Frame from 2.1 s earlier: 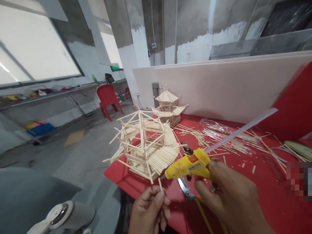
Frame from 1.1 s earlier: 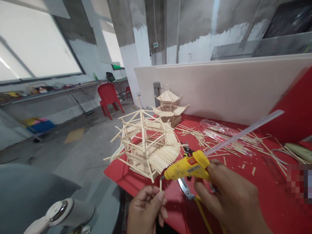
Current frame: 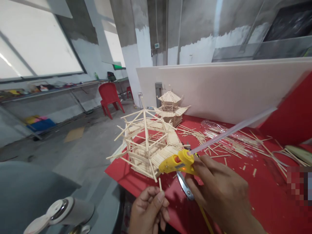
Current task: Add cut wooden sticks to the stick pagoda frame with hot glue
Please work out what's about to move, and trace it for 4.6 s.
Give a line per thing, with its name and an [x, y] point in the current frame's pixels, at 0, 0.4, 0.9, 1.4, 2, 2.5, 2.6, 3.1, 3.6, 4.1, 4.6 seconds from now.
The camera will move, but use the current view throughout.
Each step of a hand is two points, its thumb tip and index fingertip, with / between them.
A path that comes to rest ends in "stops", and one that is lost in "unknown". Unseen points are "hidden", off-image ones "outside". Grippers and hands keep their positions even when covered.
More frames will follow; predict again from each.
yellow hot glue gun: [181, 162] [183, 163] [248, 165] [275, 201] stops
short wooden stick: [160, 186] [160, 187] [161, 188] [174, 190] [169, 182] [162, 172] [162, 167] [159, 163] stops
left hand: [165, 192]/[161, 194] [164, 194]/[161, 195] [169, 194]/[165, 195] [177, 198]/[171, 203] [167, 188]/[166, 207] [159, 186]/[161, 200] [157, 186]/[159, 198] [154, 183]/[155, 191] [154, 180]/[154, 190] [154, 180]/[155, 188] [155, 182]/[154, 187]
right hand: [193, 169]/[190, 161] [193, 171]/[190, 162] [230, 175]/[245, 167] unknown

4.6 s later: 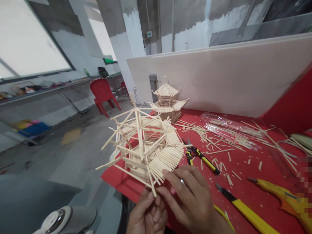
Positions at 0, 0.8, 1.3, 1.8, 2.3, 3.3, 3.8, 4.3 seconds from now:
right hand: [165, 188]/[163, 173] [166, 188]/[159, 183] [165, 188]/[160, 183] [165, 188]/[157, 177] [165, 186]/[159, 176] [166, 185]/[160, 178] [165, 189]/[159, 182] [168, 189]/[159, 183]

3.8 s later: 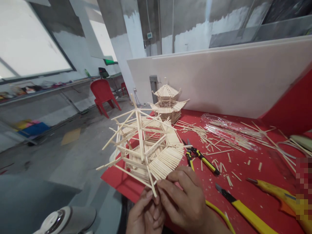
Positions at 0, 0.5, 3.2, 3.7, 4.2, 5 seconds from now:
yellow hot glue gun: [283, 196] [283, 196] [238, 169] [191, 158] [188, 157] [188, 156]
left hand: [153, 192]/[153, 197] [154, 194]/[154, 198] [152, 191]/[161, 184] stops
right hand: [165, 189]/[159, 182] [169, 189]/[159, 184] [228, 187]/[227, 171] [200, 167]/[197, 150] [196, 164]/[192, 149] [198, 163]/[193, 149]

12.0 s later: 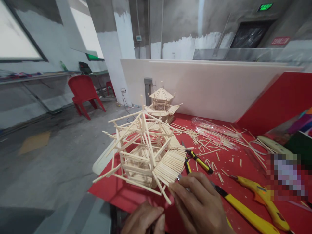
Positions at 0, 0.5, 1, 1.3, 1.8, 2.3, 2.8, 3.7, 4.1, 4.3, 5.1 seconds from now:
short wooden stick: hidden hidden hidden hidden hidden [218, 158] [209, 195] [201, 198] [188, 202] [191, 201] [214, 192]

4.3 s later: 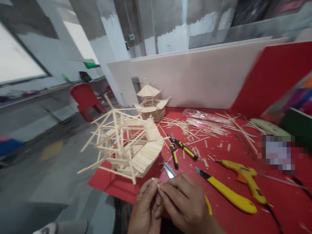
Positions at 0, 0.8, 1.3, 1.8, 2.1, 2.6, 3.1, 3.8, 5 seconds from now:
short wooden stick: [156, 183] [180, 175] [180, 173] [172, 172] [165, 171] [176, 176] [184, 182] [183, 187] [181, 191]
yellow utility knife: [227, 192] [227, 192] [227, 192] [227, 192] [227, 192] [222, 183] [206, 190] [254, 165] [203, 194]
left hand: [158, 183]/[156, 183] [188, 176]/[181, 179] [186, 176]/[177, 171] [177, 175]/[175, 177] [170, 175]/[169, 179] [182, 178]/[183, 184] [190, 184]/[190, 192] [190, 197]/[190, 205] [184, 190]/[187, 202]
right hand: [165, 194]/[158, 189] [206, 186]/[200, 186] [223, 190]/[213, 176] [192, 169]/[188, 164] [189, 184]/[187, 183] [220, 185]/[212, 174] [206, 187]/[197, 178] [243, 166]/[234, 152] [198, 199]/[195, 192]

